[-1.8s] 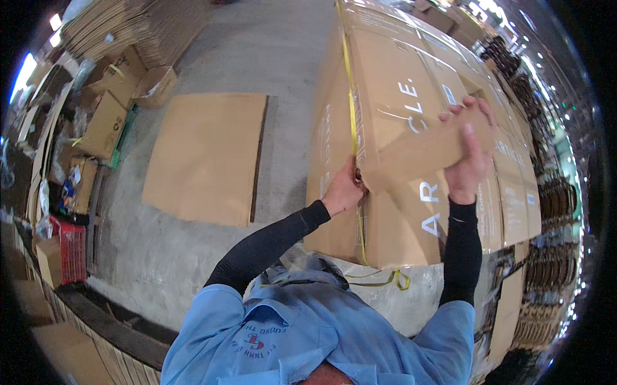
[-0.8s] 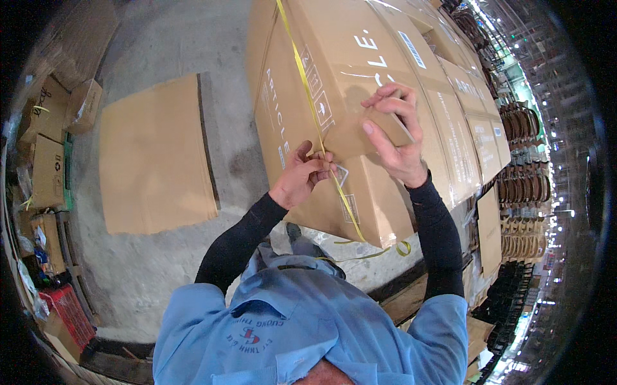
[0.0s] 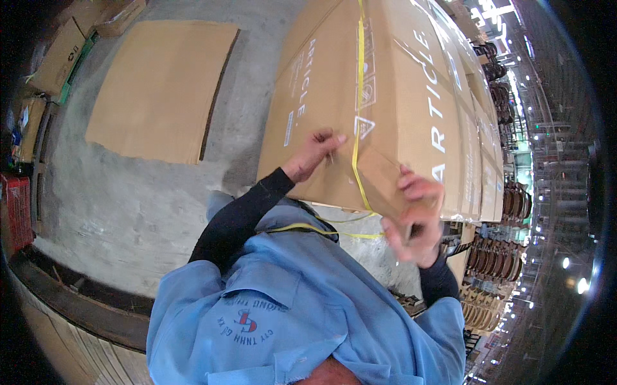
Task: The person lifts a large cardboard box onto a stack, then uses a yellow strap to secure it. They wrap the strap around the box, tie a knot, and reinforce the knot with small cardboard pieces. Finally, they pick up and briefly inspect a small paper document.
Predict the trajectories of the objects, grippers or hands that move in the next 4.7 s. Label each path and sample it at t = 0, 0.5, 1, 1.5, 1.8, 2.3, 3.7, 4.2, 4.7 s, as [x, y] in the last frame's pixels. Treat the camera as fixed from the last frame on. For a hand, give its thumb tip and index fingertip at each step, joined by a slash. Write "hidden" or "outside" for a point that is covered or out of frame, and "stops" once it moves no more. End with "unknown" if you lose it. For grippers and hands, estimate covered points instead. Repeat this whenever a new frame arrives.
folded cardboard piece: [376, 179] [364, 145] [354, 148] [361, 158] [361, 158] [361, 158] hidden hidden hidden
left hand: [345, 132]/[343, 140] [315, 151]/[321, 160] [323, 190]/[329, 196] [250, 213]/[256, 221] [262, 210]/[260, 221] [208, 268]/[209, 266] [101, 286]/[104, 288] [57, 273]/[61, 277] [31, 240]/[36, 247]
right hand: [384, 210]/[397, 206] [412, 210]/[425, 197] [419, 204]/[417, 187] [457, 236]/[463, 167] [346, 218]/[325, 179] [338, 165]/[334, 123] unknown

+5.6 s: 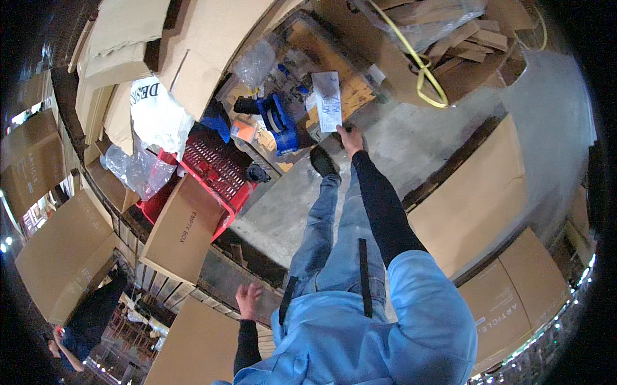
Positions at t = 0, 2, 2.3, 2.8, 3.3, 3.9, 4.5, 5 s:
bunch of handwritten paper slips: [327, 101] [322, 176] [318, 182] [316, 185] [314, 182] [315, 184] [316, 186] [315, 193]
left hand: [251, 284]/[253, 285] [300, 210]/[294, 212] [291, 217]/[292, 219] [288, 203]/[281, 202] [286, 202]/[280, 201] [293, 199]/[282, 191] [286, 199]/[300, 195] [286, 202]/[304, 197]
right hand: [335, 125]/[349, 130] [346, 202]/[340, 199] [348, 206]/[337, 201] [336, 198]/[328, 186] [337, 185]/[332, 174] [317, 211]/[323, 210] [320, 208]/[326, 207] [333, 195]/[325, 184]

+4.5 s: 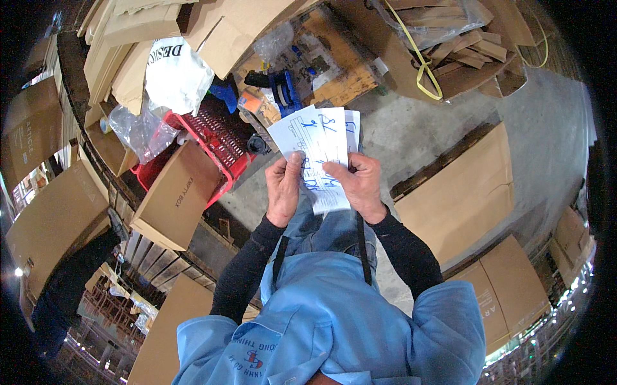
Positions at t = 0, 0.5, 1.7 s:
bunch of handwritten paper slips: [318, 154] [316, 160] [330, 184]
left hand: [295, 155]/[306, 155] [295, 157]/[310, 156] [311, 190]/[318, 186]
right hand: [325, 165]/[329, 167] [338, 154]/[332, 145] [343, 112]/[342, 109]

